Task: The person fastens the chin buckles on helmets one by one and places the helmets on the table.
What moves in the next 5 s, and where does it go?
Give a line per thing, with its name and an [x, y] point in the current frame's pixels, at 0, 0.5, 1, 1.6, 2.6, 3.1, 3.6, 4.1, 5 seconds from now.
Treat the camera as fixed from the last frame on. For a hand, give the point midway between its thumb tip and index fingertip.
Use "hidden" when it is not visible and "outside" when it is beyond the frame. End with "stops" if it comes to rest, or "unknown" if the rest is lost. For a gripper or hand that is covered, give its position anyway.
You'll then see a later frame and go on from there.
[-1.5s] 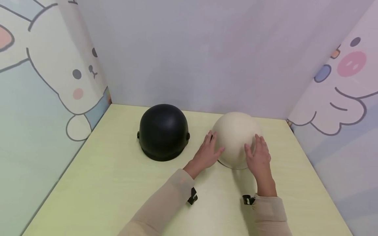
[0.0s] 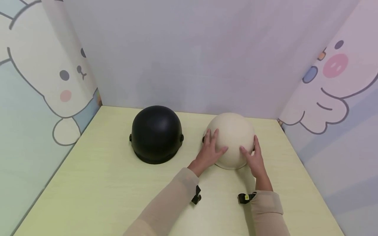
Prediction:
cream white helmet: [230, 140] [229, 139] [230, 137] [227, 135] [225, 132] [225, 132] [226, 132] [227, 134] [227, 135]
left hand: [224, 138] [222, 137] [219, 135] [214, 132] [215, 124] [215, 124] [215, 126] [212, 129] [212, 122]
right hand: [251, 141] [250, 139] [247, 134] [243, 130] [236, 125] [244, 123] [245, 122] [241, 120] [236, 119]

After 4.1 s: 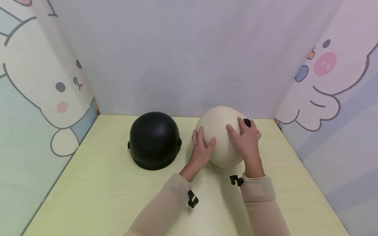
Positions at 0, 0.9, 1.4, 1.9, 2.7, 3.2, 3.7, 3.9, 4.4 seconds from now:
cream white helmet: [222, 136] [222, 137] [222, 137] [219, 138] [216, 139] [212, 140] [211, 141] [209, 142] [209, 143]
left hand: [209, 132] [207, 124] [210, 123] [207, 124] [201, 127] [203, 126] [205, 125] stops
right hand: [236, 121] [231, 121] [239, 120] [231, 120] [225, 123] [234, 126] [234, 135] [234, 138] [230, 148]

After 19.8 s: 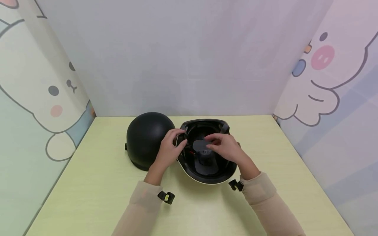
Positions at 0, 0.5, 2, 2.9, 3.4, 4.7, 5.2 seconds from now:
cream white helmet: [206, 151] [206, 151] [207, 151] [210, 150] [212, 147] stops
left hand: [185, 137] [182, 138] [184, 141] [185, 144] [186, 143] [198, 128] [204, 128]
right hand: [206, 144] [209, 144] [233, 145] [238, 143] [240, 138] [233, 136] [230, 137]

